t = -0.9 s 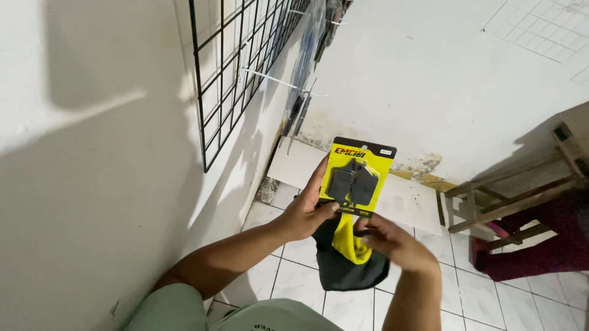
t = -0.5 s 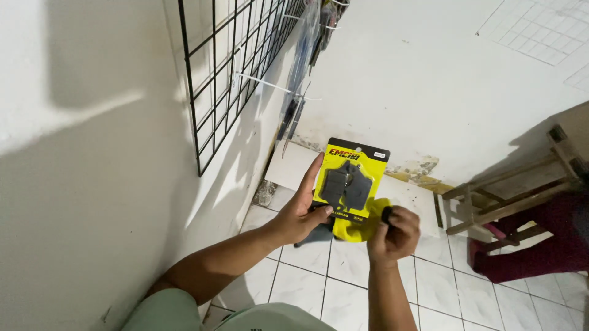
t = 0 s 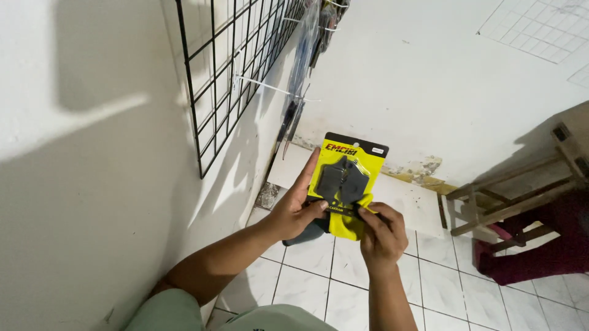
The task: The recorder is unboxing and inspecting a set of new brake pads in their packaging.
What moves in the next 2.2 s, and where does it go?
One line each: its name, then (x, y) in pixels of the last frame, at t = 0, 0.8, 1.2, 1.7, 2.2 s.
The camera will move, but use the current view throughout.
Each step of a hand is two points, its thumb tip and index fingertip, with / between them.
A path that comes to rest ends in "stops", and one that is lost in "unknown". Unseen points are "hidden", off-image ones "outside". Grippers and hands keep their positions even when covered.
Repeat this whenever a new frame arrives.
brake pads in yellow blister pack: (346, 176) (348, 180) (348, 183) (350, 189) (355, 197)
yellow and dark gray cloth: (344, 227) (346, 230) (344, 235) (393, 199) (378, 224)
left hand: (325, 202)/(317, 147) (326, 209)/(324, 155) (326, 211)/(324, 157) (325, 214)/(326, 161) (325, 218)/(332, 167)
right hand: (366, 209)/(360, 210) (377, 206)/(376, 191) (373, 214)/(372, 197) (424, 198)/(425, 176) (387, 203)/(412, 167)

